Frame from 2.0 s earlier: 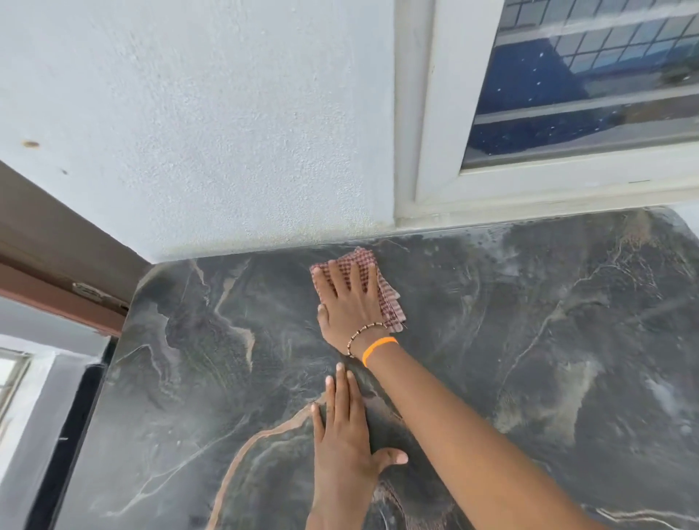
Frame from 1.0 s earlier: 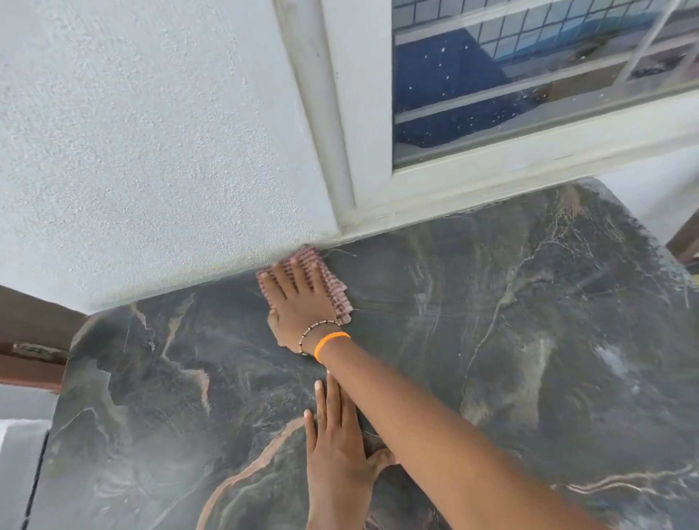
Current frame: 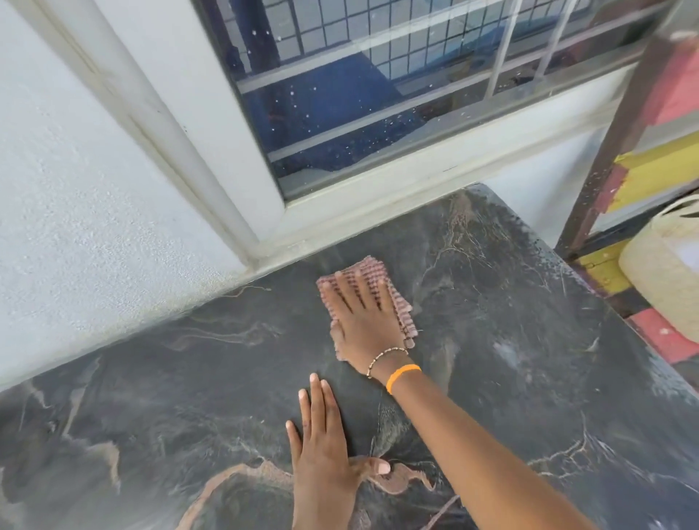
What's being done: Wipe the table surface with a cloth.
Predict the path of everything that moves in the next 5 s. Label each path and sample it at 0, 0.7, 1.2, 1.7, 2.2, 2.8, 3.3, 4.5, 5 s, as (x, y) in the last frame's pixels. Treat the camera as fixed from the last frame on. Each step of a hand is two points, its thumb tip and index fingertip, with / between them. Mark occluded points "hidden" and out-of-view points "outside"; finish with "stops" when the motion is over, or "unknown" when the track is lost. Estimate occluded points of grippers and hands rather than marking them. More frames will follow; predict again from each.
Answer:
red checkered cloth: (366, 301) (504, 210) (426, 274) (575, 305) (364, 367) (566, 369) (211, 487) outside outside
left hand: (401, 468)/(316, 377) (447, 412)/(406, 347) (481, 423)/(414, 343) (466, 431)/(403, 346) outside/(319, 443) outside/(317, 458) outside outside outside
right hand: (337, 321)/(326, 280) (480, 209)/(480, 185) (402, 298)/(386, 262) (541, 300)/(550, 265) (351, 409)/(321, 374) (525, 367)/(536, 324) outside/(158, 498) outside outside

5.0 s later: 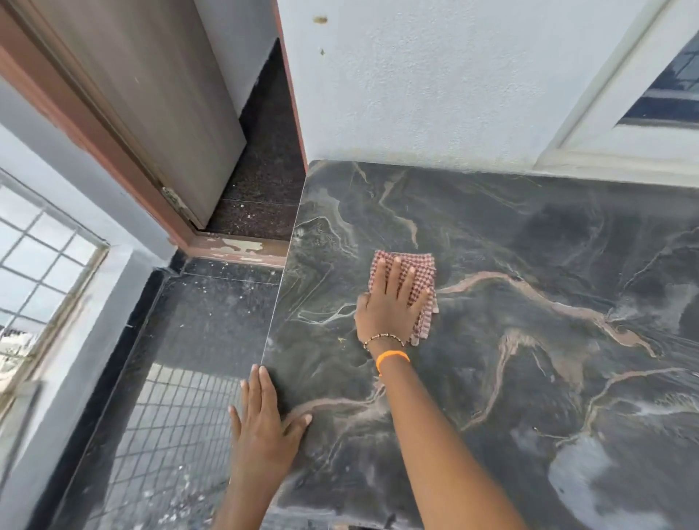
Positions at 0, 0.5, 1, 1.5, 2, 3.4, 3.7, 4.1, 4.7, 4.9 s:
red checkered cloth: (402, 292) (355, 314) (381, 356) (308, 397) (403, 470) (595, 522) (493, 479) (672, 505) (544, 448) (559, 406)
left hand: (305, 404)/(254, 363) (252, 443)/(243, 408) (229, 458)/(246, 418) (226, 494)/(242, 458) (223, 527)/(235, 486) outside outside outside/(517, 522) outside/(510, 514) outside/(529, 456)
right hand: (369, 295)/(383, 261) (344, 342)/(325, 306) (343, 368)/(359, 324) (301, 447)/(275, 404) (359, 496)/(371, 435) (522, 517)/(559, 482) (432, 494)/(447, 442) (631, 524)/(628, 475) (512, 480)/(493, 435) (536, 436)/(515, 396)

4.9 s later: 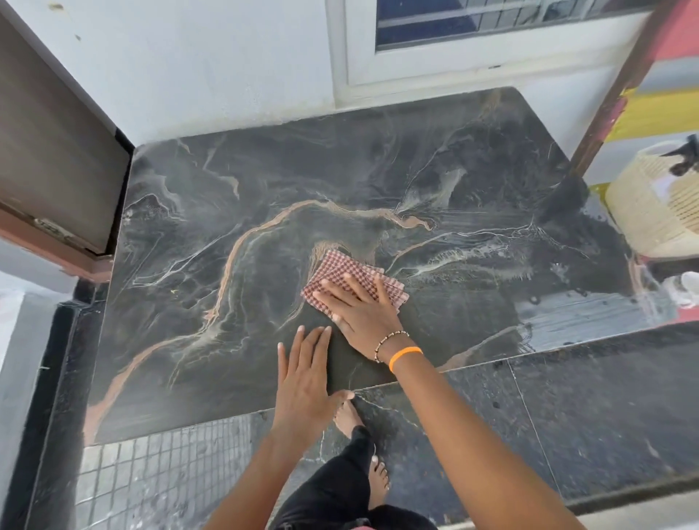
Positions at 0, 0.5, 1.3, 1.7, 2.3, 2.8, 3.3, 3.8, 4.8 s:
red checkered cloth: (353, 284) (529, 274) (525, 208) (560, 235) (525, 169) (557, 231) (519, 277) (651, 299) (491, 332)
left hand: (350, 388)/(326, 325) (386, 381)/(361, 294) (486, 357)/(450, 271) (513, 333)/(480, 258) (501, 328)/(473, 267) (503, 360)/(470, 285) (474, 377)/(449, 317) (458, 375)/(430, 317) (459, 434)/(443, 379)
right hand: (340, 312)/(319, 287) (497, 284)/(505, 257) (502, 227)/(499, 199) (529, 253)/(530, 220) (504, 186)/(498, 162) (527, 250)/(525, 219) (512, 313)/(491, 278) (618, 316)/(622, 282) (507, 366)/(465, 343)

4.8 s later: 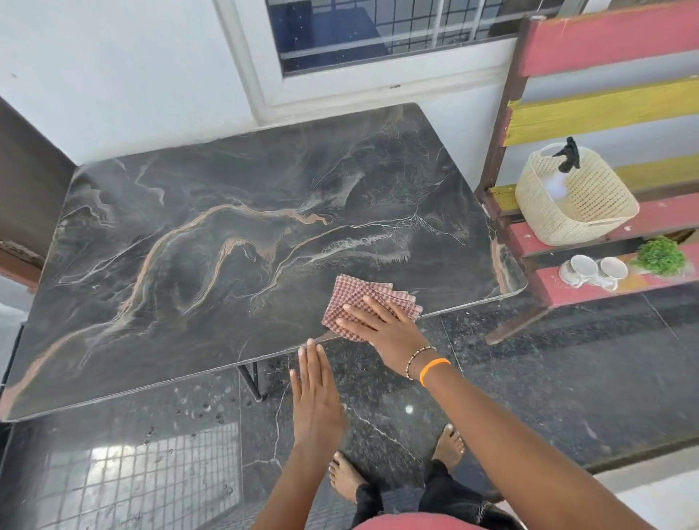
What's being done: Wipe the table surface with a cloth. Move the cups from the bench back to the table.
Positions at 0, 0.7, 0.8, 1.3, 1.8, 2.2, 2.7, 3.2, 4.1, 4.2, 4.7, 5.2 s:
red checkered cloth: (367, 306) (503, 270) (509, 269) (579, 259) (576, 208) (586, 192) (634, 191) (589, 203) (570, 216) stops
white cup: (579, 270) (579, 270) (579, 270) (579, 270) (579, 270) (579, 270) (579, 270) (579, 270) (579, 270) (579, 270) (594, 263) (573, 220)
white cup: (611, 271) (611, 271) (611, 271) (611, 271) (611, 271) (611, 271) (611, 271) (611, 271) (611, 271) (611, 271) (617, 269) (616, 207)
left hand: (332, 394)/(310, 344) (450, 368)/(423, 315) (469, 360)/(443, 307) (598, 241)/(576, 232) (578, 174)/(586, 182) (593, 161)/(601, 173) (654, 167)/(625, 197) (592, 191)/(582, 193) (585, 266)/(572, 265) (587, 280)/(573, 281) (596, 273)/(611, 273) (586, 238)/(609, 240)
right hand: (385, 336)/(341, 316) (536, 307)/(499, 271) (545, 303)/(510, 266) (593, 259)/(591, 230) (594, 187)/(598, 184) (614, 169)/(618, 155) (647, 163)/(663, 162) (622, 190)/(615, 189) (641, 259)/(635, 256) (632, 277)/(625, 276) (624, 272)/(617, 281) (622, 223)/(635, 233)

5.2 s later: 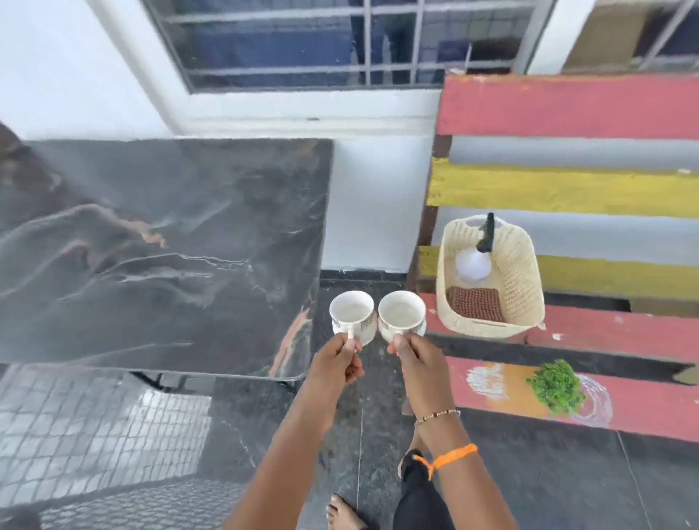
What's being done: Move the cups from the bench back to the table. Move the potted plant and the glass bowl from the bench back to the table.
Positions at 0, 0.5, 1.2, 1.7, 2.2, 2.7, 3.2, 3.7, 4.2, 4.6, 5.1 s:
white cup: (353, 315) (47, 341) outside outside outside outside outside outside hidden hidden hidden
white cup: (401, 315) (117, 299) outside outside (0, 142) (17, 138) (11, 138) (11, 138) hidden hidden hidden
left hand: (353, 342)/(363, 353) (51, 366)/(58, 377) outside outside outside outside outside (29, 230)/(26, 231) (212, 332)/(209, 335) (415, 344)/(412, 348) (539, 375)/(551, 372)
right hand: (395, 336)/(389, 355) (126, 320)/(102, 347) outside outside (1, 157)/outside (16, 149)/(17, 158) outside (18, 228)/outside (216, 359)/(191, 348) (436, 387)/(417, 369) (606, 400)/(602, 392)

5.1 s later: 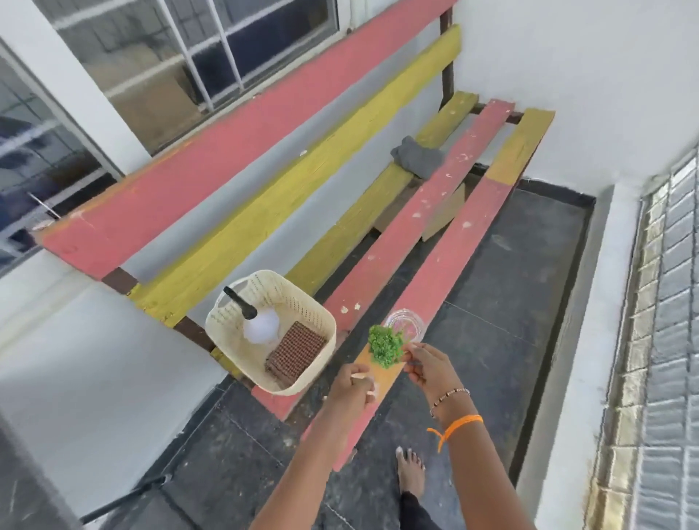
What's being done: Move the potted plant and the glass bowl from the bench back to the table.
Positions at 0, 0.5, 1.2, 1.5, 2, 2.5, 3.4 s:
small green potted plant: (386, 345) (386, 345) (387, 346) (380, 343) (301, 363) outside outside
clear glass bowl: (405, 328) (405, 328) (406, 325) (403, 325) (336, 331) (59, 494) outside
left hand: (368, 382)/(371, 372) (398, 381)/(371, 365) (387, 362)/(378, 348) (381, 361)/(373, 346) (314, 387)/(300, 379) outside outside
right hand: (408, 348)/(401, 350) (433, 338)/(424, 334) (421, 332)/(423, 329) (417, 335)/(422, 333) (358, 338)/(364, 335) (112, 474)/(110, 473) outside

